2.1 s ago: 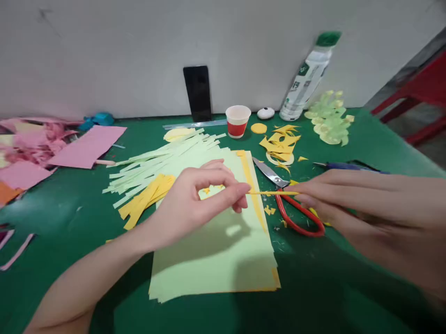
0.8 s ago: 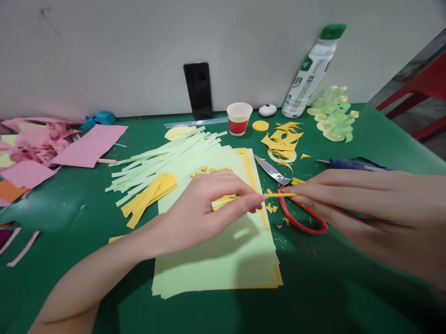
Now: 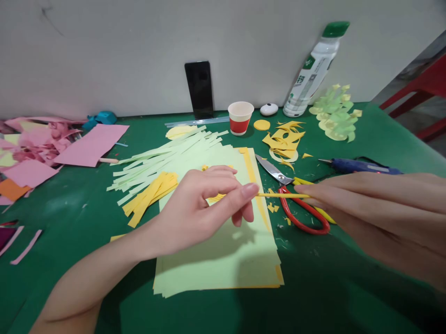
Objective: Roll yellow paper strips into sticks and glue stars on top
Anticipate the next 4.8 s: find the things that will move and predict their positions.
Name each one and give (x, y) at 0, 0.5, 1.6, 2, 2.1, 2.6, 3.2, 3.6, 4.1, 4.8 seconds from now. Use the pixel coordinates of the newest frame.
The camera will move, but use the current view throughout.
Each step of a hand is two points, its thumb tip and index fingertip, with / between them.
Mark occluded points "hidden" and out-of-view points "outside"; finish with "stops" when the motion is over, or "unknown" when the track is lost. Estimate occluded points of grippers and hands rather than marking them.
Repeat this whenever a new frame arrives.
rolled yellow paper stick: (282, 195) (280, 184) (282, 188) (286, 190) (288, 191) (274, 204) (287, 209) (285, 209) (280, 205) (287, 188)
left hand: (259, 186)/(248, 230) (241, 162)/(245, 207) (254, 195)/(251, 197) (249, 188)/(241, 208) (248, 187)/(240, 208) (274, 213)/(274, 201) (265, 213)/(278, 214) (267, 216)/(282, 220) (258, 211)/(275, 216) (253, 196)/(260, 198)
right hand: (351, 206)/(288, 194) (337, 202)/(304, 187) (339, 209)/(305, 186) (347, 206)/(303, 186) (346, 217)/(305, 198) (306, 205)/(289, 214) (303, 208)/(288, 221) (303, 213)/(299, 226) (288, 217)/(282, 208) (309, 194)/(308, 184)

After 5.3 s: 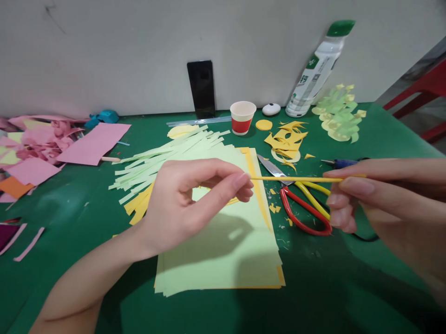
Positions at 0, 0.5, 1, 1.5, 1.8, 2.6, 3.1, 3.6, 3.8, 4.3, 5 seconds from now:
rolled yellow paper stick: (301, 179) (300, 174) (297, 185) (301, 176) (270, 205) (256, 221) (251, 232) (265, 218) (250, 238) (248, 223) (244, 226)
left hand: (245, 175)/(253, 197) (244, 178)/(246, 181) (251, 189)/(250, 191) (241, 177)/(240, 197) (258, 225)/(255, 204) (243, 232)/(245, 226) (235, 247)/(240, 238) (223, 223)/(233, 232) (249, 229)/(257, 228) (260, 226)/(264, 233) (257, 228)/(260, 234)
right hand: (338, 181)/(332, 172) (339, 181)/(333, 174) (334, 186)/(326, 175) (342, 177)/(338, 172) (292, 204)/(289, 210) (270, 218)/(271, 222) (274, 226)/(267, 234) (292, 211)/(287, 223) (275, 223)/(272, 232) (263, 222)/(261, 227) (260, 222)/(261, 228)

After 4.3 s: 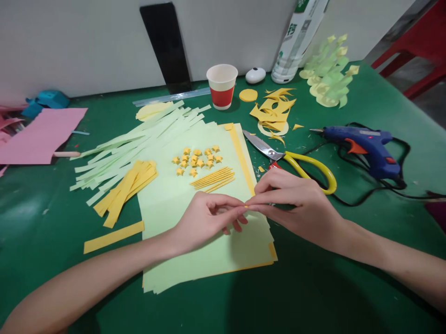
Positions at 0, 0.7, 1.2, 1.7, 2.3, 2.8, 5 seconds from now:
blue hot glue gun: (364, 144) (364, 144) (364, 144) (364, 144) (364, 144) (364, 144) (409, 122)
left hand: (248, 209)/(253, 216) (246, 212)/(249, 216) (246, 213)/(248, 217) (247, 220)/(250, 225) (243, 211)/(246, 212) (243, 212)/(246, 213) (244, 215)/(248, 216)
right hand: (251, 205)/(249, 210) (249, 204)/(249, 210) (246, 210)/(248, 212) (249, 213)/(253, 218) (265, 242)/(251, 232) (265, 275)/(265, 235) (391, 130)/(383, 129)

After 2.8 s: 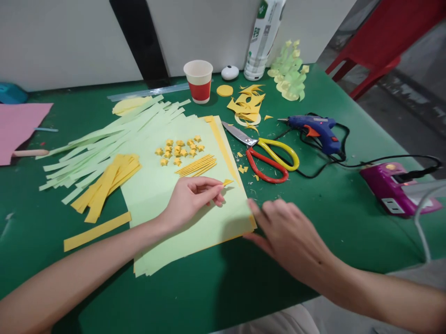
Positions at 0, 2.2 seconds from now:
blue hot glue gun: (317, 129) (342, 109)
right hand: (245, 237)/(244, 207) (332, 117)/(328, 117)

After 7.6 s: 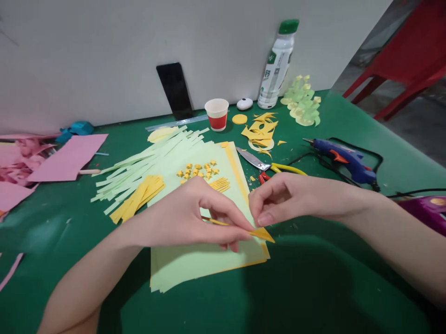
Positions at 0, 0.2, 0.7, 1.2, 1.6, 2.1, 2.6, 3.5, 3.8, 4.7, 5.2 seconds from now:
rolled yellow paper stick: (237, 227) (244, 217) (241, 217) (259, 230) (259, 230) (259, 231) (258, 233) (247, 209) (250, 194) (256, 187) (269, 201)
left hand: (251, 234)/(255, 242) (253, 224)/(253, 232) (252, 222)/(257, 232) (250, 220)/(258, 241) (253, 220)/(257, 234) (254, 221)/(253, 232) (255, 219)/(253, 234) (246, 203)/(226, 216) (245, 184)/(229, 203) (258, 180)/(243, 204) (270, 191)/(251, 216)
right hand: (257, 227)/(260, 229) (256, 221)/(253, 224) (256, 225)/(253, 228) (255, 229)/(252, 236) (252, 230)/(252, 236) (251, 228)/(251, 233) (251, 228)/(256, 235) (250, 213)/(255, 218) (260, 188)/(253, 201) (264, 189)/(262, 206) unknown

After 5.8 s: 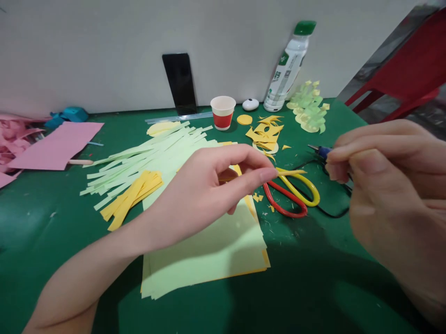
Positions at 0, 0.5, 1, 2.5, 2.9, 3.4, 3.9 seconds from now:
rolled yellow paper stick: (282, 173) (289, 184) (280, 187) (257, 178) (259, 175) (273, 181) (272, 191)
left hand: (277, 172)/(274, 187) (284, 179)/(276, 206) (284, 190)/(286, 194) (274, 159)/(284, 164) (273, 157)/(268, 163) (286, 180)/(285, 170) (281, 174)/(288, 179)
right hand: (328, 189)/(301, 165) (318, 170)/(324, 172) (320, 174)/(323, 179) (265, 184)/(273, 195) (267, 184)/(261, 182) (265, 191)/(268, 215) (260, 207)/(270, 224)

